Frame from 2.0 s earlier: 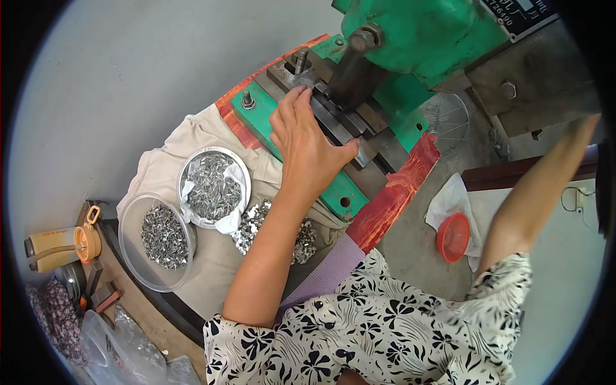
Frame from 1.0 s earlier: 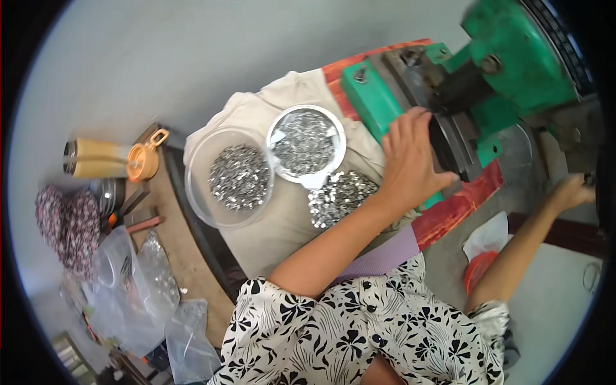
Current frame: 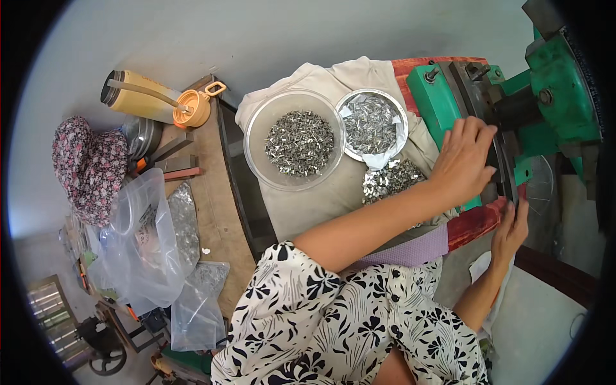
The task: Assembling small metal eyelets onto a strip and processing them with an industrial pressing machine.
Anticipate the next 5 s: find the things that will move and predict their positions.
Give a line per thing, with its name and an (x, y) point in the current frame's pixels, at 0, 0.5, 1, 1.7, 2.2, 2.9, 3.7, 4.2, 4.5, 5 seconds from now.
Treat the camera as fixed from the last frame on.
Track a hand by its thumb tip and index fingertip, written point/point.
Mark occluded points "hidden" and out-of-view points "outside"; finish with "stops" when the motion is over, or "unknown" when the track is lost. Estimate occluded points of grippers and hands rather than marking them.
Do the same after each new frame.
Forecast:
dark slotted metal jig strip: (500, 167) (453, 176) (293, 114) (380, 261) (369, 263) (378, 261) stops
flat dark metal cover bar: (504, 166) (459, 172) (344, 139) (452, 220) stops
left hand: (488, 176)/(490, 131) (428, 173)/(436, 158) (269, 126)/(271, 105) (362, 263)/(359, 261) (350, 274)/(349, 262) (360, 250)/(362, 243) (367, 248)/(366, 242) (355, 256)/(354, 250) (349, 252)/(348, 247) (375, 157)/(373, 157)
right hand: (509, 205)/(512, 198) (478, 196)/(485, 174) (370, 137)/(377, 121) (465, 213)/(467, 210) (376, 248)/(378, 239) (378, 249)/(382, 242) (393, 245)/(398, 238) (373, 173)/(374, 142) (378, 187)/(377, 155) (379, 244)/(374, 220)

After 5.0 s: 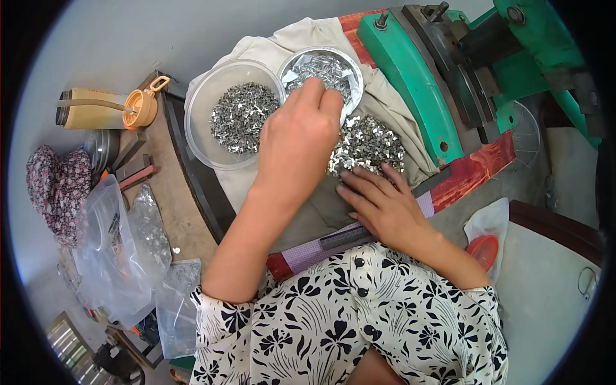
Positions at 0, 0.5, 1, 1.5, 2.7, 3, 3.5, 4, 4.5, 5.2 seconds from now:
dark slotted metal jig strip: (346, 237) (346, 237) (346, 237) (346, 237) (346, 237) (350, 234) (345, 237) (354, 232) (346, 233) (356, 229)
left hand: (329, 117)/(325, 116) (320, 221)/(330, 198) (324, 210)/(327, 198) (315, 215)/(318, 203) (323, 210)/(321, 202) (319, 247)/(320, 238) (326, 254)/(323, 242) (341, 246)/(340, 232) (329, 193)/(329, 185) (319, 213)/(317, 204)
right hand: (355, 214)/(343, 188) (368, 199)/(360, 179) (353, 203)/(355, 197) (379, 194)/(373, 187) (361, 205)/(360, 197) (349, 194)/(348, 188) (349, 197)/(347, 192) (346, 198)/(349, 192) (362, 235)/(362, 227) (357, 205)/(355, 199)

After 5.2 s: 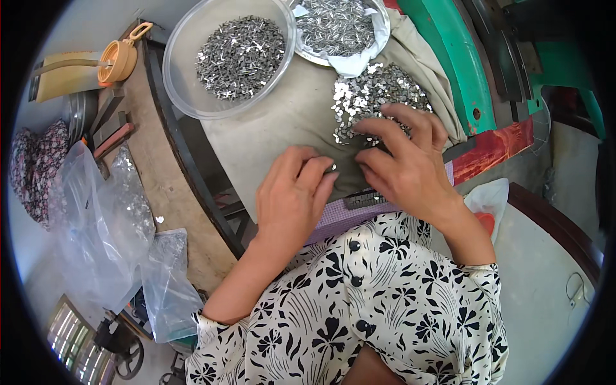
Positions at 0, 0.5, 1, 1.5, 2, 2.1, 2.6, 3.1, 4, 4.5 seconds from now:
dark slotted metal jig strip: (368, 200) (368, 200) (368, 200) (368, 200) (375, 197) (372, 197) (366, 200) (360, 207) (359, 215) (360, 216)
left hand: (325, 174)/(322, 163) (323, 173)/(320, 166) (317, 188)/(314, 182) (321, 194)/(317, 188) (337, 208)/(335, 200) (342, 210)/(340, 201) (347, 216)/(344, 198) (338, 223)/(336, 205) (343, 225)/(340, 208) (347, 222)/(345, 207)
right hand: (369, 167)/(368, 160) (390, 148)/(389, 141) (353, 148)/(354, 141) (377, 123)/(378, 115) (362, 144)/(365, 137) (353, 149)/(356, 141) (371, 170)/(373, 164) (378, 196)/(378, 192) (365, 199)/(369, 194) (368, 216)/(371, 207)

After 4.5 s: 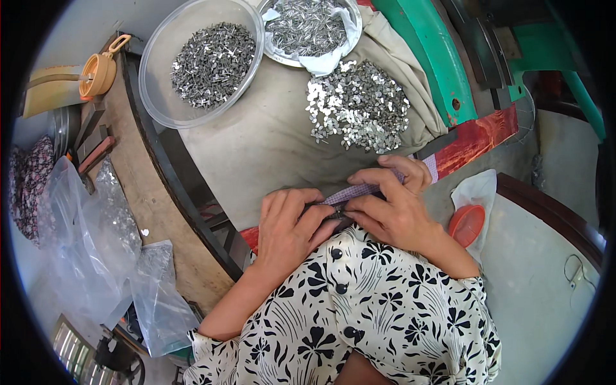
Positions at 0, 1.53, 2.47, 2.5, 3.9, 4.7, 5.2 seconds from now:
dark slotted metal jig strip: (342, 218) (356, 206) (353, 209) (352, 209) (364, 203) (360, 203) (350, 207)
left hand: (332, 224)/(328, 209) (333, 220)/(332, 211) (334, 221)/(330, 209) (334, 221)/(330, 209) (338, 218)/(337, 210) (344, 219)/(339, 208) (286, 171)/(289, 159)
right hand: (353, 217)/(354, 208) (370, 189)/(372, 183) (355, 180)/(356, 176) (356, 186)/(357, 182) (354, 154)/(358, 151) (488, 112)/(403, 107) (370, 155)/(375, 147)

